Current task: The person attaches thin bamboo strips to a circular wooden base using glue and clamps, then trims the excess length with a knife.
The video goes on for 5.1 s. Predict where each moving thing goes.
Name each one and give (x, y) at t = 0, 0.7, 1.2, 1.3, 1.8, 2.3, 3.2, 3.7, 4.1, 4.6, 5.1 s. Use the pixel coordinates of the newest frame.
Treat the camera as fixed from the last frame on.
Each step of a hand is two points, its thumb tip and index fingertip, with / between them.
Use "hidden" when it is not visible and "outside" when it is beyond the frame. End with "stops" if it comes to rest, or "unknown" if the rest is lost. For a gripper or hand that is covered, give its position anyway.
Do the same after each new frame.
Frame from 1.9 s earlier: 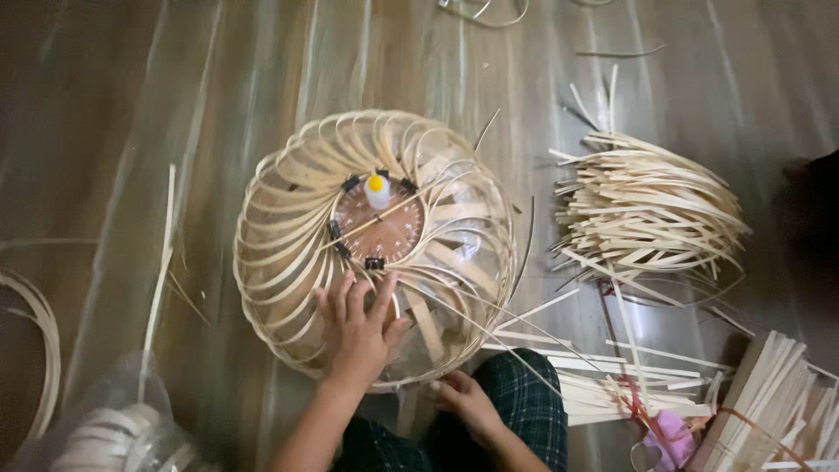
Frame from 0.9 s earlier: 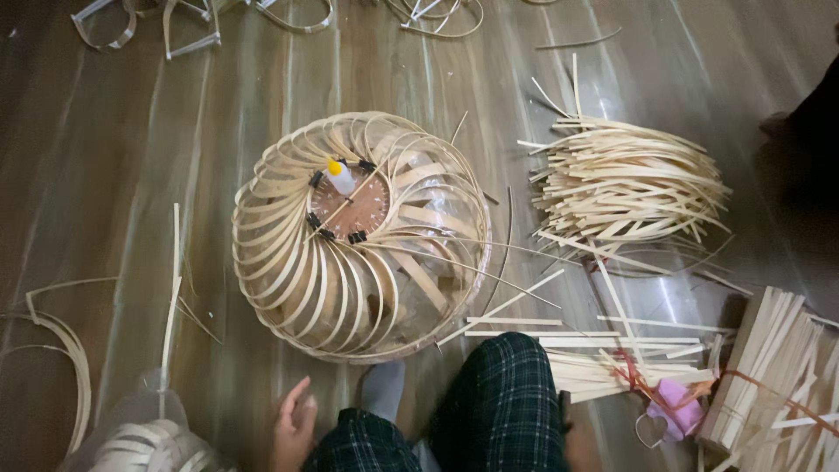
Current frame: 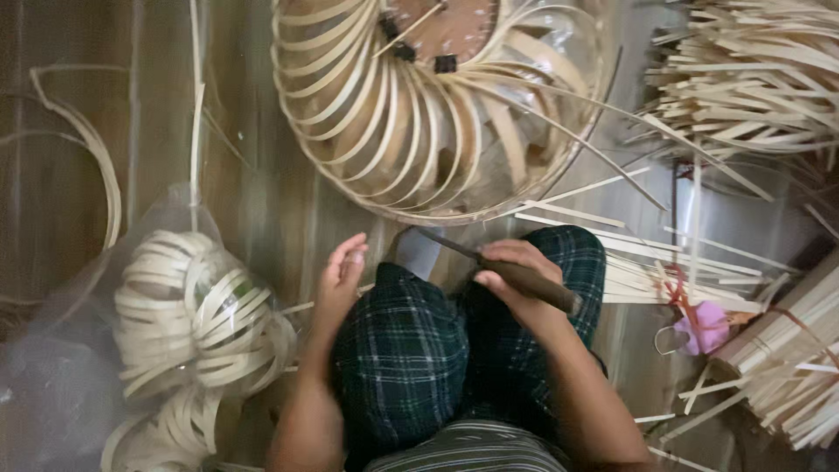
wooden-handled knife: (511, 273) (501, 247) (455, 244) (452, 243) (656, 253) hidden hidden hidden hidden hidden hidden
black binder clip: (446, 63) (446, 63) (446, 63) (446, 63) (446, 63) (446, 63) (445, 81) (470, 42) stops
left hand: (359, 258)/(362, 241) (361, 258)/(364, 243) (360, 259)/(363, 244) (360, 260)/(363, 245) (368, 256)/(369, 240) (422, 204)/(427, 171) (474, 171)/(478, 124) (475, 165)/(476, 114) (474, 163)/(474, 116) (478, 162)/(474, 110) (484, 167)/(472, 103)
right hand: (480, 277)/(489, 256) (475, 247)/(487, 228) (426, 247)/(435, 230) (426, 245)/(435, 227) (629, 248)/(643, 243) (603, 307)/(612, 300) (446, 81)/(448, 59) (490, 110)/(487, 81) (490, 119)/(481, 89) (494, 120)/(484, 98) (498, 114)/(491, 89)

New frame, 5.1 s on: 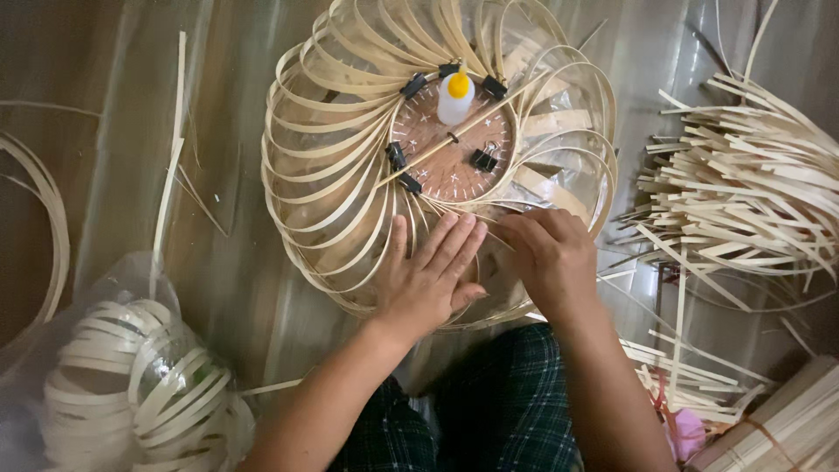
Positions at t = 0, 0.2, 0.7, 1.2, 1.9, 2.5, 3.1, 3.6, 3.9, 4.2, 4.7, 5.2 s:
right hand: (508, 241)/(504, 218) (501, 234)/(499, 215) (503, 228)/(493, 217) (503, 225)/(494, 213) (685, 275)/(691, 268) (546, 298)/(546, 295) (547, 376)/(518, 353) (518, 224)/(508, 211) (491, 221)/(482, 209) (491, 220)/(482, 209) (485, 219)/(479, 211) (485, 215)/(479, 213)

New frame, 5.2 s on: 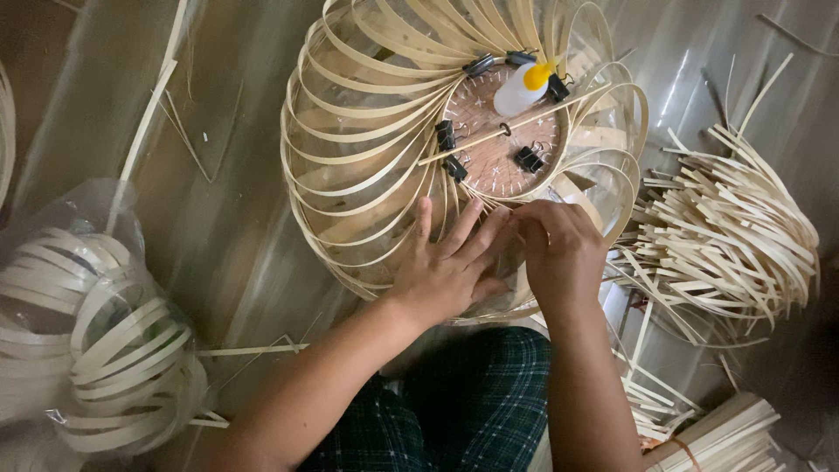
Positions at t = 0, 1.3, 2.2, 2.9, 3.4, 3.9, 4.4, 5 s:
glue bottle with yellow cap: (523, 89) (523, 89) (522, 96) (562, 252) (529, 251) (532, 247) (548, 253) (580, 235)
left hand: (506, 289)/(505, 236) (512, 284)/(511, 220) (514, 280)/(515, 217) (514, 274)/(514, 212) stops
right hand: (525, 217)/(522, 214) (528, 219)/(538, 224) (494, 126)/(560, 69) (539, 271)/(576, 236) (509, 263)/(545, 233) (511, 257)/(547, 231) (531, 259)/(566, 238) (563, 244)/(589, 221)

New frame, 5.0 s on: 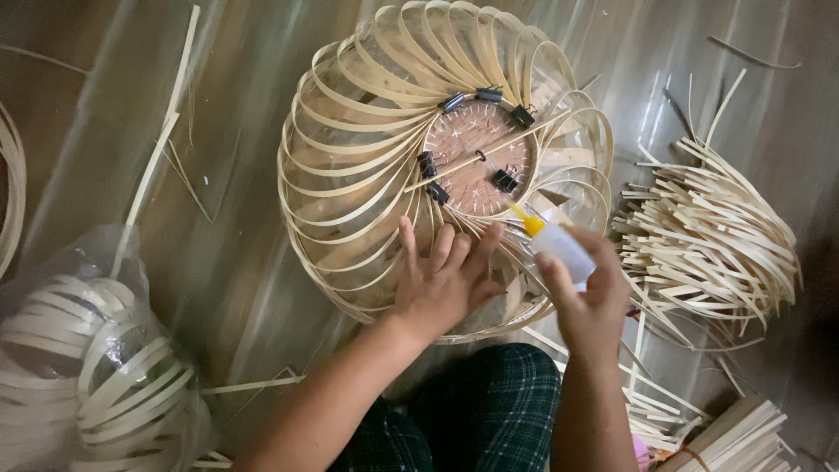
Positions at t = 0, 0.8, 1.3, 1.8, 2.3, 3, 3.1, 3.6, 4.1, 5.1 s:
wooden-handled knife: hidden hidden hidden hidden hidden hidden hidden (537, 460) (569, 445) (495, 374)
glue bottle with yellow cap: (557, 246) (490, 130) stops
black binder clip: (505, 181) (499, 192) (496, 199) (475, 211) (471, 212) (513, 218) stops
left hand: (503, 288)/(493, 226) (504, 291)/(502, 229) (502, 288)/(502, 232) (505, 290)/(496, 232) (508, 290)/(497, 235) (509, 290)/(512, 238) (507, 295)/(514, 243) (383, 338)/(371, 300) (354, 321)/(358, 309) (299, 344)/(306, 328)
right hand: (542, 255)/(564, 233) (508, 168)/(546, 122) (507, 206)/(507, 191) (494, 216)/(490, 208) (482, 215)/(493, 201) (477, 411)/(478, 390) (464, 438)/(464, 415) (549, 430)/(555, 427) (563, 450)/(565, 447) (452, 357)/(459, 345)

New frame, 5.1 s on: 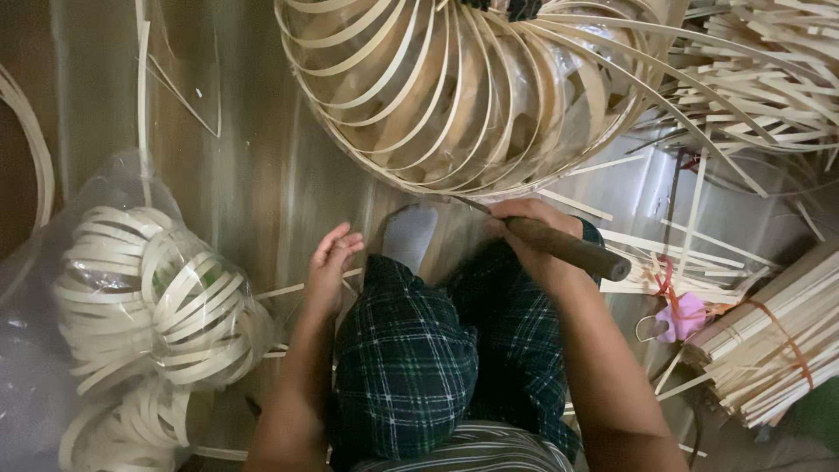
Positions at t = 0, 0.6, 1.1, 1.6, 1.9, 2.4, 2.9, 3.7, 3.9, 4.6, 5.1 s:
wooden-handled knife: (540, 235) (515, 225) (457, 206) (445, 200) (444, 200) (502, 232) (573, 219) (564, 239) (527, 247) stops
thin bamboo strip: (655, 96) (655, 96) (604, 113) (593, 112) (594, 117) (600, 117) (694, 154) stops
thin bamboo strip: (669, 68) (669, 68) (669, 68) (669, 68) (669, 68) (669, 68) (669, 68) (669, 68) (669, 68) (586, 117) (576, 119)
left hand: (342, 242)/(347, 227) (487, 268)/(510, 198) (505, 198)/(527, 184) (494, 171)/(505, 155) (491, 170)/(501, 154) (544, 223)/(565, 214) (570, 272)/(583, 200) (534, 230)/(552, 187) (586, 299)/(630, 243) (564, 232)/(581, 222) (566, 228)/(580, 216)
right hand: (492, 224)/(498, 211) (481, 218)/(483, 203) (605, 211)/(607, 199) (508, 202)/(513, 196) (509, 200)/(515, 195) (497, 200)/(503, 192) (552, 223)/(551, 205) (536, 239)/(538, 224) (516, 245)/(530, 209) (566, 219)/(563, 219) (519, 202)/(521, 196)

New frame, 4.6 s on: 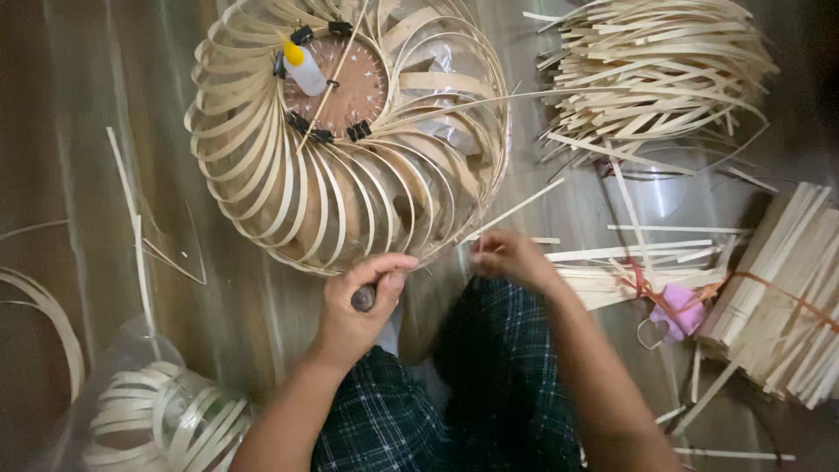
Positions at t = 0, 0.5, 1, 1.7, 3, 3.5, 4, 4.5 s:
wooden-handled knife: (366, 296) (363, 299) (395, 312) (401, 311) (395, 292) (389, 274) (393, 281) (398, 309)
thin bamboo strip: (446, 177) (442, 181) (447, 197) (465, 187) stops
thin bamboo strip: (492, 100) (492, 100) (492, 100) (471, 127) (454, 173) (460, 169) stops
left hand: (401, 276)/(410, 264) (395, 273)/(404, 261) (436, 306)/(449, 293) (447, 302)/(455, 292) (444, 279)/(456, 263) (417, 261)/(423, 245) (407, 257)/(409, 238) (440, 297)/(459, 287)
right hand: (477, 258)/(477, 259) (440, 257)/(441, 252) (458, 256)/(468, 248) (510, 156)/(541, 100) (458, 261)/(464, 259) (459, 247)/(464, 246) (451, 250)/(458, 249) (457, 245)/(463, 246)

